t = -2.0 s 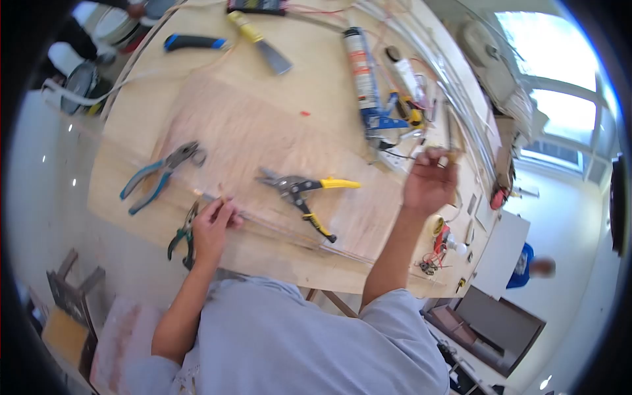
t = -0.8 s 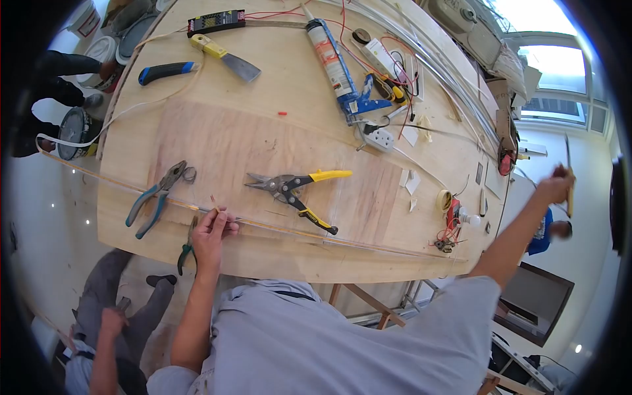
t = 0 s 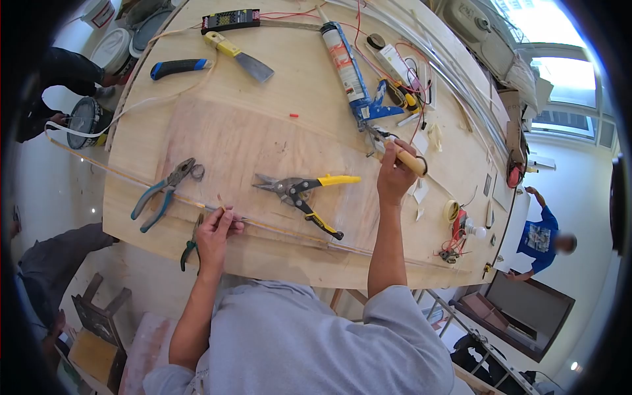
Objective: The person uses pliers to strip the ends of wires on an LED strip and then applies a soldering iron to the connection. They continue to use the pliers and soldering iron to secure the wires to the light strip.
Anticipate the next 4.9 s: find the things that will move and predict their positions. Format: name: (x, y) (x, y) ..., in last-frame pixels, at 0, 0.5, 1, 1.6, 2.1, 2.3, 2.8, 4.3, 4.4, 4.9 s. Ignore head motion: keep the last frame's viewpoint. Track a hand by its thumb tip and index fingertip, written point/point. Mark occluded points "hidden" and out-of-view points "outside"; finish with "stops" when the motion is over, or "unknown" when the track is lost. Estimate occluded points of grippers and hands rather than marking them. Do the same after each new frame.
wooden-handled soldering iron: (399, 151) (373, 158) (355, 160) stops
green-handled needle-nose pliers: (191, 244) (191, 244) (191, 244) (191, 244) (191, 244) (174, 254) (274, 193) (279, 226) (282, 223) (282, 220)
yellow LED strip with short wire ends: (250, 222) (251, 224) (250, 224) (241, 228) (243, 230) (250, 231) (246, 234) (254, 240) stops
left hand: (228, 212)/(231, 206) (227, 212)/(232, 207) (227, 212)/(232, 208) (225, 219)/(232, 219) (234, 226)/(238, 225) (236, 226)/(241, 223) (220, 214)/(229, 208) (233, 233)/(238, 228) stops
right hand: (388, 146)/(393, 144) (364, 151)/(372, 139) (351, 154)/(365, 136) (238, 196)/(236, 191) (185, 262)/(184, 257) (169, 280)/(162, 275) (299, 198)/(302, 177) (300, 235)/(285, 225) (301, 232)/(287, 222) (297, 229)/(286, 221)

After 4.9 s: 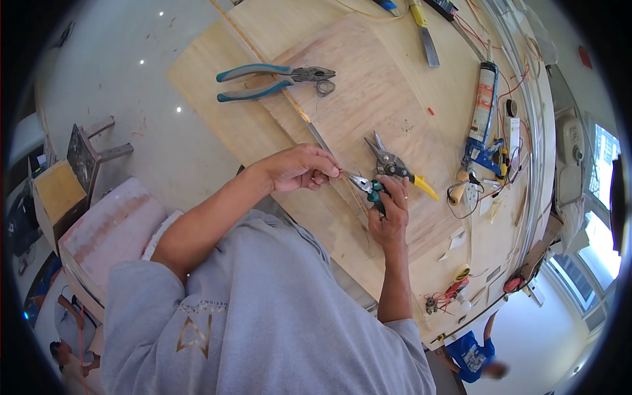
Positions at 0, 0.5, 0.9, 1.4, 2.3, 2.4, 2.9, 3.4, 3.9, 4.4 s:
green-handled needle-nose pliers: (372, 189) (372, 187) (368, 188) (365, 193) (362, 199) (361, 199) (364, 203) (360, 197) (385, 189) (367, 185)
right hand: (378, 205)/(375, 192) (379, 201)/(376, 188) (375, 205)/(371, 192) (363, 203)/(370, 198) (355, 211)/(358, 206) (354, 211)/(359, 208) (359, 214)/(362, 211) (352, 208)/(356, 207) (378, 199)/(386, 194) (370, 192)/(376, 185)

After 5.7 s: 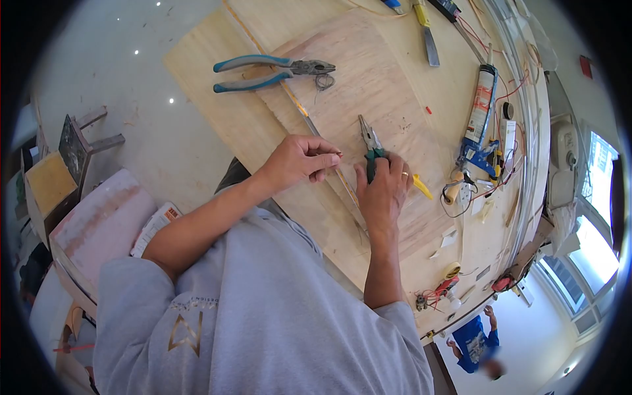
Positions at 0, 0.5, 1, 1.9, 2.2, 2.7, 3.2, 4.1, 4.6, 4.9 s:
green-handled needle-nose pliers: (373, 151) (348, 138) stops
yellow LED strip with short wire ends: (346, 186) (344, 183) (344, 184) (340, 180) (340, 179) (322, 172) (314, 150) (313, 131) (312, 125) (305, 117)
left hand: (337, 157)/(339, 157) (337, 162)/(340, 161) (337, 165)/(338, 162) (331, 160)/(333, 158) (319, 156)/(320, 159) (311, 139)/(313, 138) (307, 132)/(309, 130) (298, 117)/(302, 102) stops
right hand: (365, 169)/(380, 159) (347, 165)/(350, 165) (351, 162)/(353, 160) (339, 154)/(340, 154) (349, 149)/(349, 146) (319, 147)/(322, 136) (316, 144)/(317, 135) (314, 130)/(321, 118) (305, 121)/(313, 120) (306, 119)/(313, 117)

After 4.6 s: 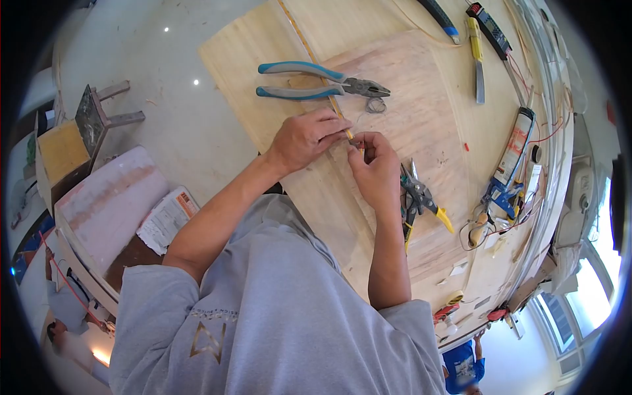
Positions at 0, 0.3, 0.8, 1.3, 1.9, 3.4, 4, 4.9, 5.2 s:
wooden-handled soldering iron: (479, 228) (479, 228) (479, 228) (479, 228) (479, 228) (479, 228) (511, 284) (515, 272) (494, 239)
yellow LED strip with short wire ends: (357, 150) (351, 140) (355, 149) (354, 148) (363, 174) (368, 183) stops
left hand: (342, 137)/(347, 123) (342, 137)/(346, 124) (342, 138)/(347, 126) (343, 138)/(349, 125) (348, 161)/(354, 157) (358, 167)/(360, 171) stops
right hand: (351, 145)/(358, 144) (351, 142)/(358, 140) (357, 156)/(363, 150) (356, 153)/(360, 148) (359, 171)/(362, 157) (471, 233)/(491, 235) (503, 302)/(508, 282) (510, 293)/(518, 275) (503, 256)/(506, 240)

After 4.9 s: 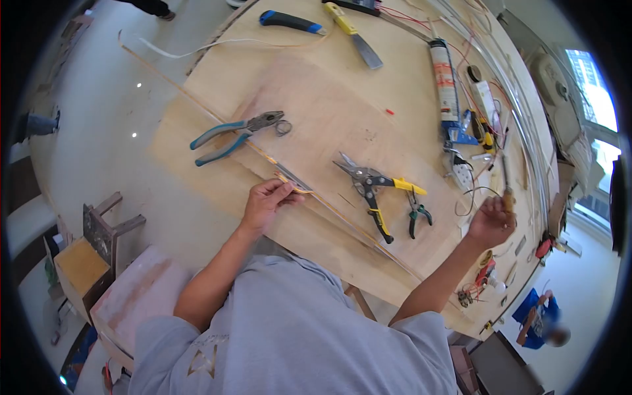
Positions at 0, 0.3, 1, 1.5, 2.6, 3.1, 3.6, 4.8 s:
wooden-handled soldering iron: (508, 193) (465, 175) (367, 140) (356, 138) (424, 149) stops
right hand: (515, 217)/(513, 194) (483, 186)/(478, 168) (401, 129)/(384, 133) (389, 130)/(374, 131) (450, 144)/(440, 149) stops

